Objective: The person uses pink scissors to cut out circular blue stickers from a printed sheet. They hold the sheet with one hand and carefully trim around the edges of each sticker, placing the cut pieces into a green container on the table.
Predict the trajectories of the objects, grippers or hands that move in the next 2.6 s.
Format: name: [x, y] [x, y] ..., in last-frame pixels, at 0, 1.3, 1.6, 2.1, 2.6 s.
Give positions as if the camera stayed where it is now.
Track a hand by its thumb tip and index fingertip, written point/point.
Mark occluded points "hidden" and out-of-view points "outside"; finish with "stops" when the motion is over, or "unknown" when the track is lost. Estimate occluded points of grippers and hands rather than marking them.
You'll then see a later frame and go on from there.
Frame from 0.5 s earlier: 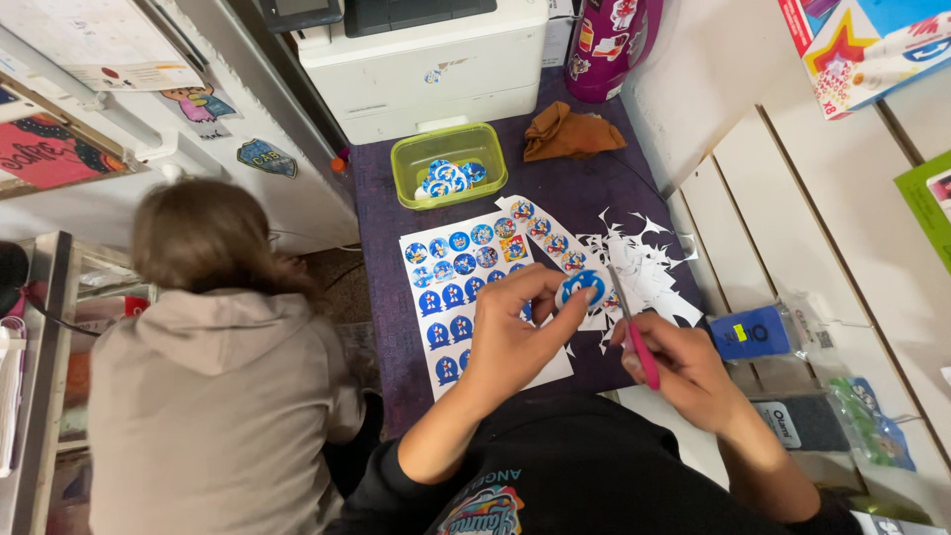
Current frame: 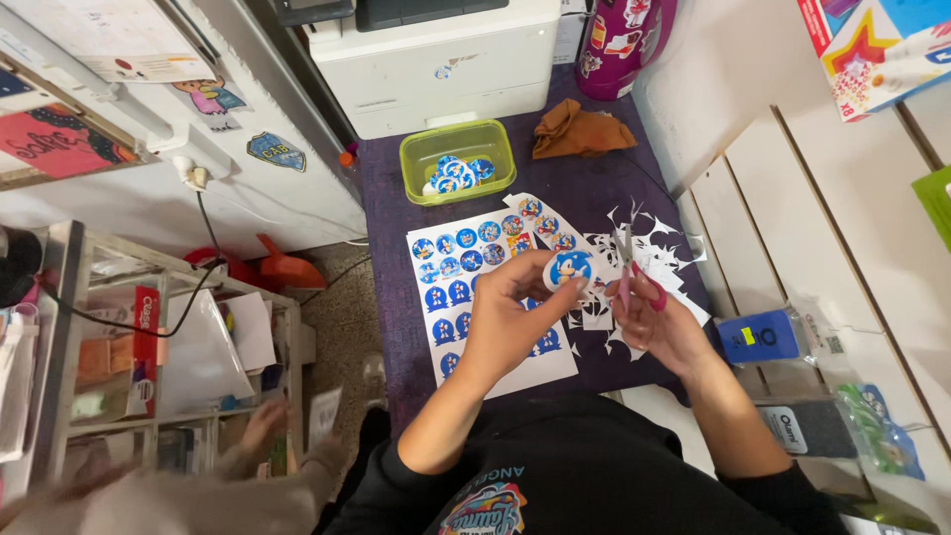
pink-handled scissors: [630, 278] [641, 368] [640, 367] [639, 367] [663, 328]
round blue sticker: [568, 270] [586, 342] [585, 341] [583, 343] [582, 329]
left hand: [589, 287]/[580, 266] [588, 345]/[582, 361] [587, 343]/[583, 358] [589, 345]/[573, 364] [587, 331]/[573, 353]
right hand: [641, 276]/[609, 292] [633, 394]/[611, 368] [630, 388]/[613, 375] [632, 389]/[615, 373] [653, 351]/[645, 353]

